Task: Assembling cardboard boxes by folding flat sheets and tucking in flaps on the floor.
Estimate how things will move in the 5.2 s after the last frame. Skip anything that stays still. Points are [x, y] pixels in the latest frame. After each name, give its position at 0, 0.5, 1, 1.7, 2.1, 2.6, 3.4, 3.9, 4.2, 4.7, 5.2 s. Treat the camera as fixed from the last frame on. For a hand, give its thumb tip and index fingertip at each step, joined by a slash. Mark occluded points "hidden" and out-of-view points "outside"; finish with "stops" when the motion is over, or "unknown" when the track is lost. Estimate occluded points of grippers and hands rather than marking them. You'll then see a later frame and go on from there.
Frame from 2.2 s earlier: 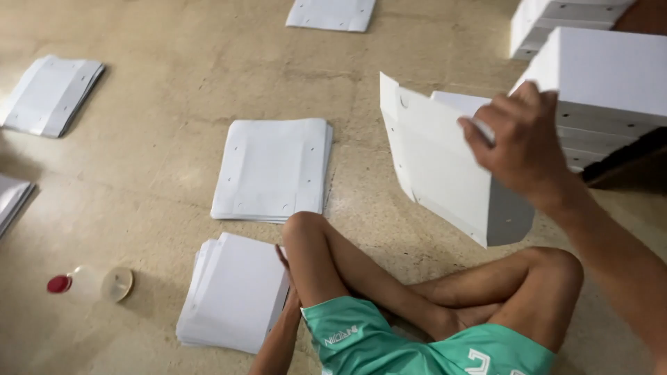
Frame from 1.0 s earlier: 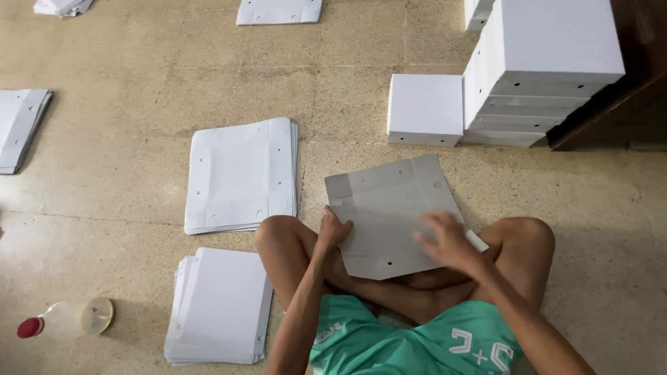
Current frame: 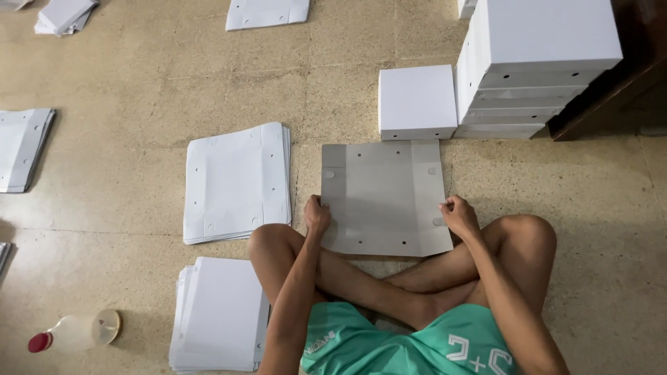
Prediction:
white and grey cardboard box blank: [384, 199] [384, 194] [378, 206] [375, 206] [376, 205] [373, 206] [366, 211] [365, 209] stops
left hand: [326, 205]/[322, 201] [326, 199]/[325, 193] [321, 212]/[314, 207] [420, 155]/[426, 138] [417, 144]/[421, 151] [398, 168]/[398, 156] [397, 190]/[399, 176] [402, 191]/[405, 178] [403, 191]/[405, 177] [404, 197]/[406, 179] [409, 195]/[408, 176]
right hand: [440, 207]/[445, 207] [440, 200]/[445, 200] [436, 213]/[442, 214] [437, 206]/[440, 211] [435, 208]/[437, 212] [435, 205]/[434, 211] [422, 181]/[418, 190] [416, 177]/[412, 186] [416, 177]/[412, 186] [416, 181]/[413, 190] [414, 177]/[413, 184]

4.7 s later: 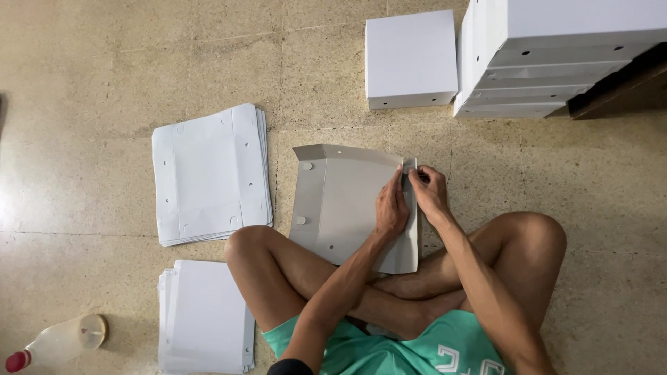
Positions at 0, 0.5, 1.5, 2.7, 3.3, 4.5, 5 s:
white and grey cardboard box blank: [353, 207] [351, 204] [350, 201] [358, 197] [356, 199] [374, 199] [374, 214]
left hand: [398, 188]/[401, 168] [404, 188]/[403, 166] [423, 264]/[400, 223] [397, 250]/[404, 225] [399, 240]/[403, 226] [388, 263]/[389, 258] [327, 223]/[324, 204]
right hand: [412, 171]/[409, 181] [410, 168]/[408, 175] [404, 222]/[421, 236] [411, 224]/[414, 237] [409, 226]/[412, 239] [437, 209]/[445, 205] [422, 200]/[441, 185]

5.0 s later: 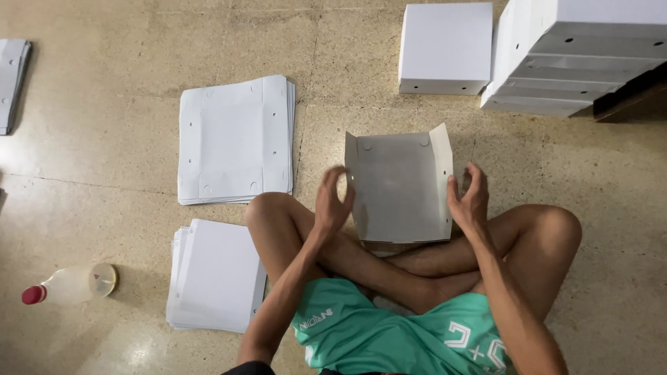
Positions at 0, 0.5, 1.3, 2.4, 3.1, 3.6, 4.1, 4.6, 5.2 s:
white and grey cardboard box blank: [399, 187] [401, 191] [399, 189] [402, 199] [383, 165] [375, 176] [374, 179] [375, 179] [380, 178]
left hand: [354, 190]/[353, 171] [348, 152]/[352, 161] [369, 149]/[369, 156] [379, 156]/[372, 157] [422, 193]/[420, 178] [407, 224]/[411, 216] [402, 219]/[404, 218] [406, 222]/[410, 220] [413, 230]/[417, 216]
right hand: [449, 177]/[468, 165] [365, 170]/[366, 149] [441, 142]/[458, 127] [423, 149]/[424, 153] [431, 194]/[431, 197] [415, 207]/[416, 214] [419, 213]/[418, 221] stops

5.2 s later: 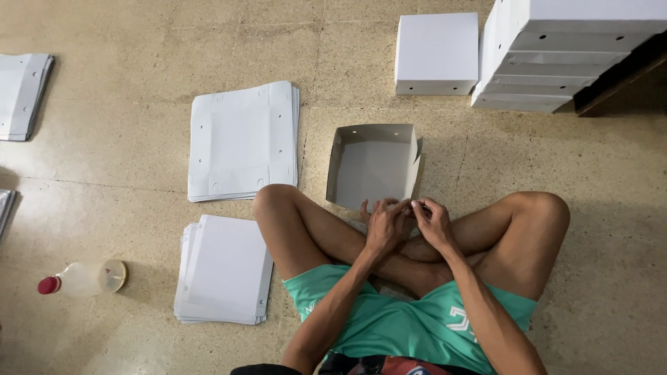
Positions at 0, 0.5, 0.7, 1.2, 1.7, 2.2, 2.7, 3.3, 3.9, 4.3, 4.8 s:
white and grey cardboard box blank: [373, 168] [375, 171] [376, 169] [370, 174] [370, 175] [365, 169] [372, 177] [375, 179] [383, 192] [383, 195] [383, 181]
left hand: [405, 213]/[409, 201] [405, 216]/[404, 208] [403, 186]/[401, 181] [410, 145]/[411, 144] [404, 155]/[407, 156] [409, 157]/[414, 153] [412, 163]/[414, 152] [341, 139]/[349, 136] [348, 143]/[359, 151] [351, 144]/[361, 152] [321, 146]/[308, 142]
right hand: [415, 202]/[411, 208] [413, 204]/[413, 208] [425, 187]/[424, 193] [421, 150]/[421, 155] [419, 153]/[417, 162] [418, 149]/[416, 159] [416, 152]/[416, 157] [409, 140]/[408, 132] [427, 150]/[414, 154] [428, 152]/[414, 156] [436, 151]/[432, 151]

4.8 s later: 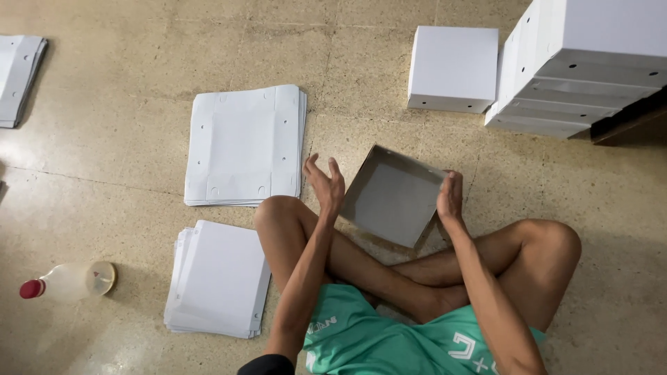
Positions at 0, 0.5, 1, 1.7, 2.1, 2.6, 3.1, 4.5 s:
white and grey cardboard box blank: [394, 198] [407, 165] [406, 166] [409, 164] [390, 152] [412, 168] stops
left hand: [334, 159]/[320, 154] [389, 212]/[365, 184] [375, 204]/[370, 185] [376, 201]/[370, 183] [375, 184]/[342, 176] [385, 198]/[369, 176] [381, 202]/[373, 182] [382, 203]/[374, 184]
right hand: [452, 173]/[446, 171] [454, 193]/[455, 192] [439, 204]/[445, 190] [440, 205]/[444, 206] [404, 227]/[405, 222] [431, 210]/[452, 186] [439, 206]/[448, 192] [439, 208]/[450, 187]

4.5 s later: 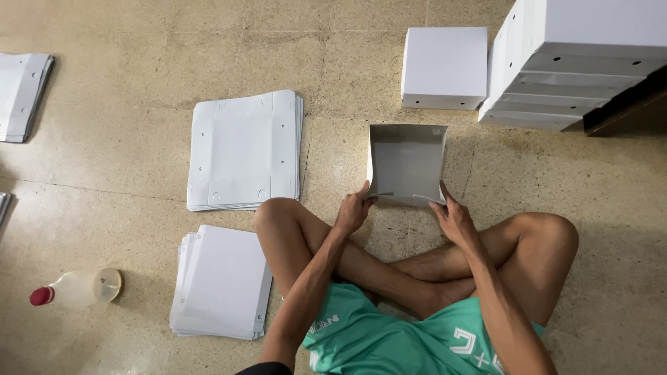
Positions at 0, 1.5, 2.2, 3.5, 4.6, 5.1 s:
white and grey cardboard box blank: [406, 165] [389, 152] [406, 163] [393, 167] [381, 185] [381, 185]
left hand: [376, 200]/[368, 181] [357, 185]/[349, 167] [372, 195]/[367, 179] [347, 188]/[350, 188] [194, 330]/[181, 336] [198, 330]/[184, 333]
right hand: [431, 202]/[442, 181] [421, 206]/[442, 189] [433, 199]/[441, 183] [428, 197]/[431, 193] [272, 248]/[271, 228] [222, 255]/[224, 233]

